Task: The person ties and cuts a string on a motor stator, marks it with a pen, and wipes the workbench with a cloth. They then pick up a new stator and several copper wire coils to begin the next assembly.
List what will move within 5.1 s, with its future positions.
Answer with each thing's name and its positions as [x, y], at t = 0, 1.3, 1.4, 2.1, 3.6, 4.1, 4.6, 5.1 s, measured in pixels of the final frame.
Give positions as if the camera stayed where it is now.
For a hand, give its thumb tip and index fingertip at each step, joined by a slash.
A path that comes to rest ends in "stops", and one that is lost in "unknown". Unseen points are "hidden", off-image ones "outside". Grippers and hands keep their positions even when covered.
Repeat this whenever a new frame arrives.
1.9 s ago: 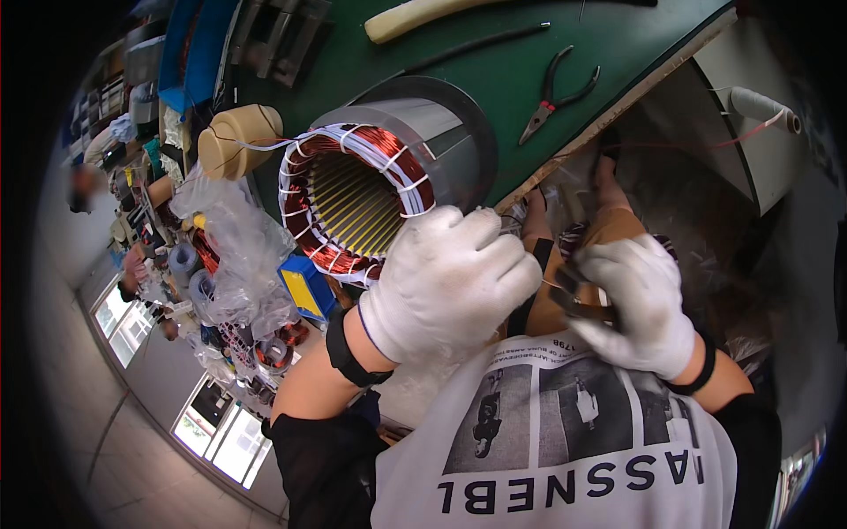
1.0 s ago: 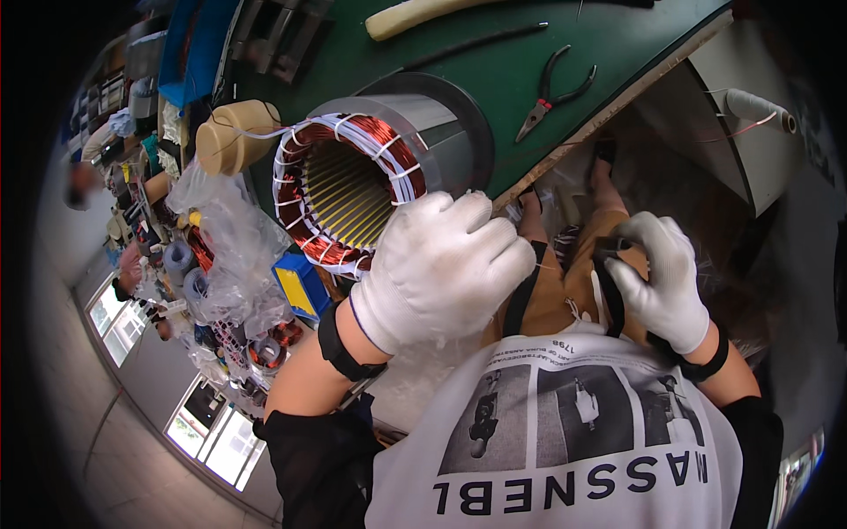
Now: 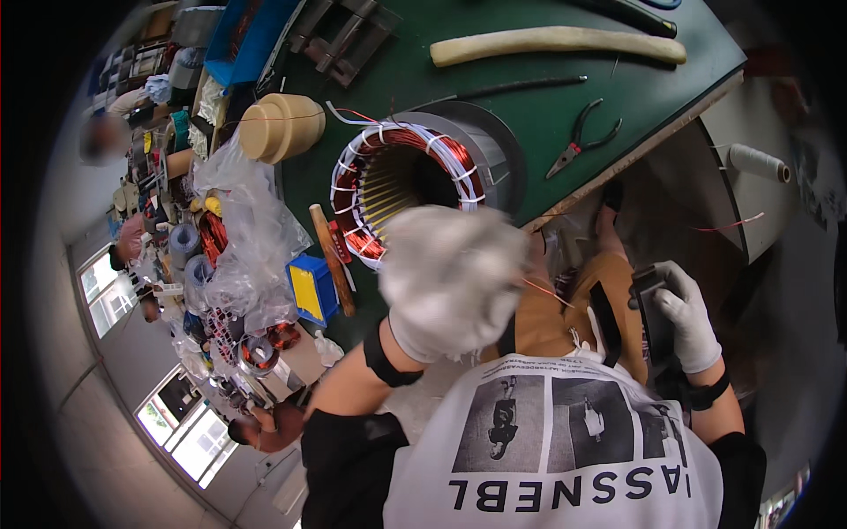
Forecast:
black wire scraping tool: [648, 302] [558, 252] [567, 257] [567, 252] [568, 271] [568, 275] [595, 299] [555, 268]
left hand: [515, 274]/[513, 233] [513, 249]/[529, 238] [513, 248]/[529, 237] [511, 253]/[526, 243] [512, 251]/[526, 242] [513, 254]/[525, 244] [518, 253]/[517, 248] [511, 253]/[525, 240]
right hand: [660, 291]/[642, 274] [555, 275]/[568, 234] [567, 283]/[583, 245] [555, 270]/[561, 242] [561, 297]/[579, 257] [564, 262]/[544, 254] [584, 311]/[594, 278] [548, 281]/[565, 241]

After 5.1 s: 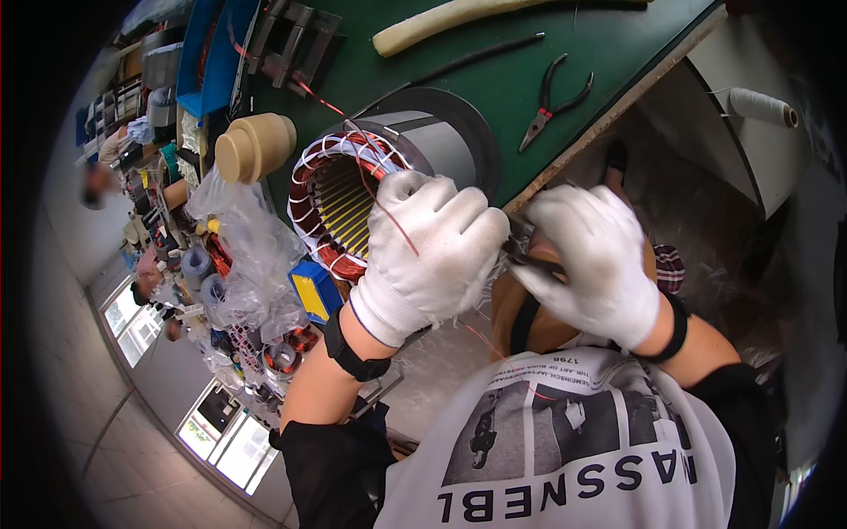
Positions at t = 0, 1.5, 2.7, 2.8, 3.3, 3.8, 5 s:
black wire scraping tool: [532, 254] [572, 272] [617, 265] [616, 269] [609, 262] [668, 282] [645, 275]
left hand: [479, 245]/[490, 229] [486, 251]/[493, 237] [416, 283]/[419, 247] [465, 296]/[497, 271] [542, 267]/[563, 250] [567, 275]/[577, 260] [583, 283]/[592, 268]
right hand: [528, 269]/[537, 224] [561, 282]/[566, 254] [618, 294]/[605, 239] [628, 306]/[605, 227] [595, 290]/[606, 241] [660, 309]/[669, 264] [640, 308]/[645, 258]

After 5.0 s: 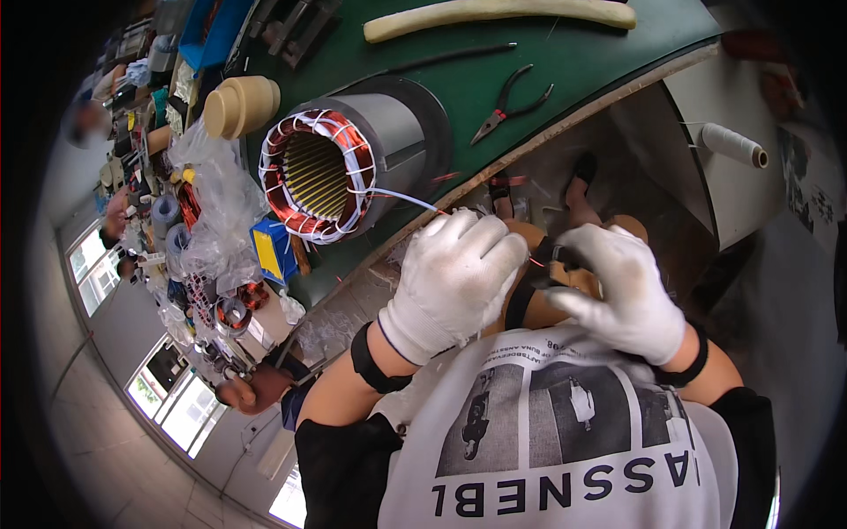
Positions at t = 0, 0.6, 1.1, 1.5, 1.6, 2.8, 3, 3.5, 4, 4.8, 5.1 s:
black wire scraping tool: [561, 268] [565, 265] [572, 278] [576, 276] [587, 284] [576, 319] [540, 284] [584, 308] [549, 303] [587, 306] [588, 291]
left hand: [503, 266]/[511, 254] [501, 265]/[512, 251] [503, 266]/[510, 255] [500, 277]/[509, 266] [504, 278]/[514, 265] [499, 291]/[505, 280] [501, 287]/[508, 276] [497, 289]/[506, 278] [498, 286]/[508, 277] [506, 279]/[512, 271] [506, 275]/[513, 266]
right hand: [554, 297]/[563, 253] [549, 293]/[561, 255] [571, 297]/[579, 250] [558, 292]/[560, 271] [583, 285]/[576, 285] [567, 325]/[573, 296] [538, 304]/[546, 268] [571, 322]/[579, 291] [543, 297]/[534, 290] [581, 316]/[587, 284] [569, 310]/[583, 272]

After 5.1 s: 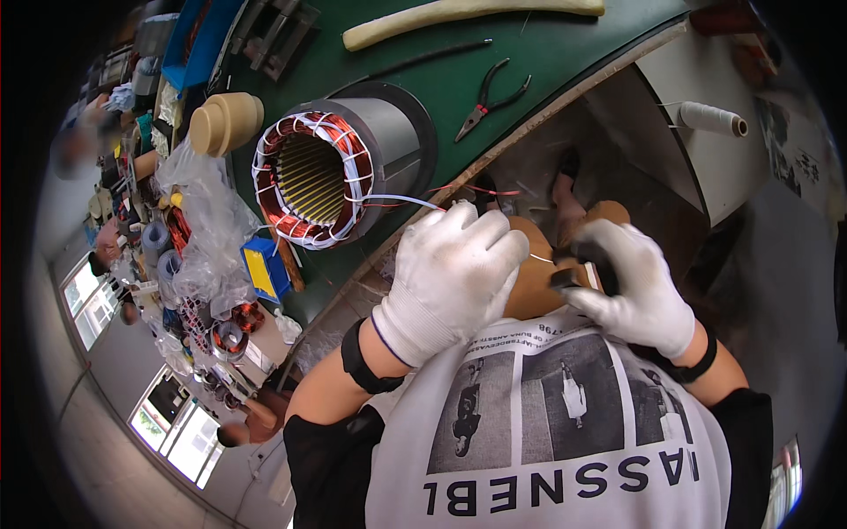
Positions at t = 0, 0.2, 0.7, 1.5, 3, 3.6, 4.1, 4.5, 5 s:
black wire scraping tool: [586, 268] [575, 265] [628, 220] [678, 239] [648, 240] [633, 247] [676, 244] [653, 256] [679, 262]
left hand: [502, 260]/[508, 250] [497, 262]/[507, 248] [539, 209]/[534, 201] [599, 246]/[602, 237] [606, 244]/[614, 227] [600, 244]/[605, 228] [602, 252]/[600, 243] [605, 255]/[605, 246] [610, 264]/[604, 259]
right hand: [569, 290]/[579, 250] [566, 284]/[568, 256] [618, 260]/[617, 195] [673, 262]/[684, 219] [642, 259]/[654, 214] [630, 267]/[639, 220] [675, 267]/[673, 230] [648, 273]/[664, 235] [683, 259]/[656, 266]

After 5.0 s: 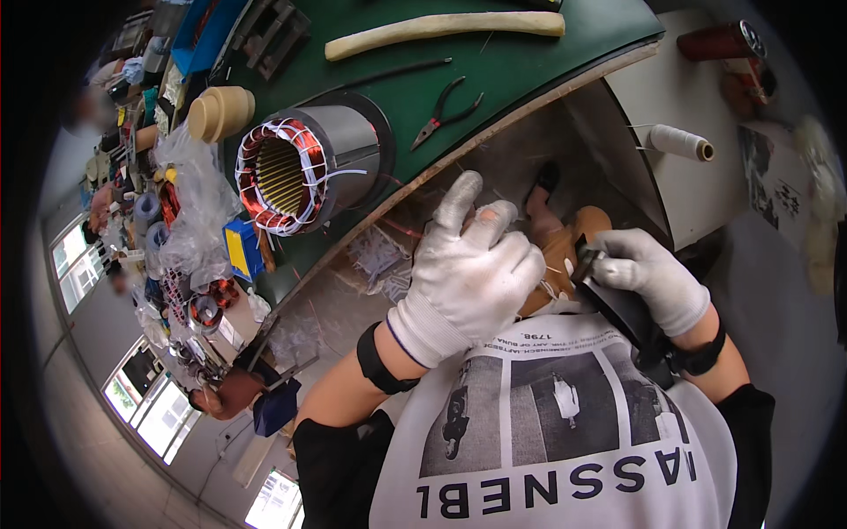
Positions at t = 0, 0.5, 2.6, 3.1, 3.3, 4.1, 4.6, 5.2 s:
black wire scraping tool: [597, 275] [579, 286] [582, 290] [625, 234] hidden hidden hidden hidden
left hand: [522, 270]/[517, 265] [523, 273]/[516, 269] [508, 281]/[514, 274] [487, 276]/[498, 261] [445, 294]/[440, 255] [288, 298]/[293, 259] [260, 272]/[273, 246] [269, 279]/[285, 252]
right hand: [595, 272]/[577, 277] [574, 303]/[583, 274] [564, 304]/[574, 264] [635, 230]/[623, 218] [561, 111]/[549, 112] [606, 319]/[606, 319] [514, 420]/[506, 411] [497, 449]/[504, 453]

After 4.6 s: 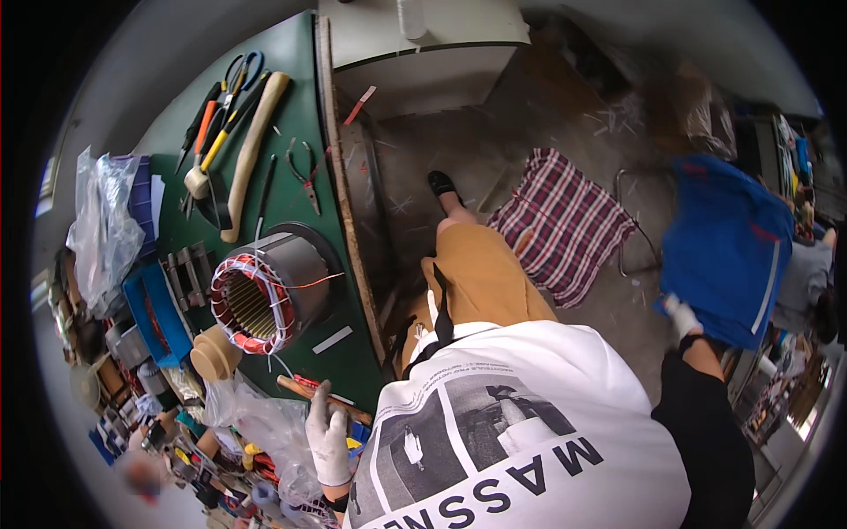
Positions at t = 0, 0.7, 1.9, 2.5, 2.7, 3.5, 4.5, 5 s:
gray marker pen with blue tip: hidden hidden hidden hidden hidden [182, 391] [215, 413] [176, 305]
marker cap: hidden hidden hidden hidden hidden hidden [257, 430] [250, 411]
left hand: [336, 413]/[329, 387] [341, 406]/[335, 377] [326, 410]/[323, 394] [357, 354]/[320, 345] [334, 321]/[271, 347] [184, 373]/[183, 367] [254, 434]/[247, 413] [251, 410]/[247, 407]
right hand: [675, 285]/[664, 293] [703, 325]/[711, 320] [588, 351]/[579, 355] [374, 268]/[372, 246] [279, 215]/[277, 187] [129, 167]/[152, 124] [202, 415]/[213, 407] [165, 309]/[180, 301]

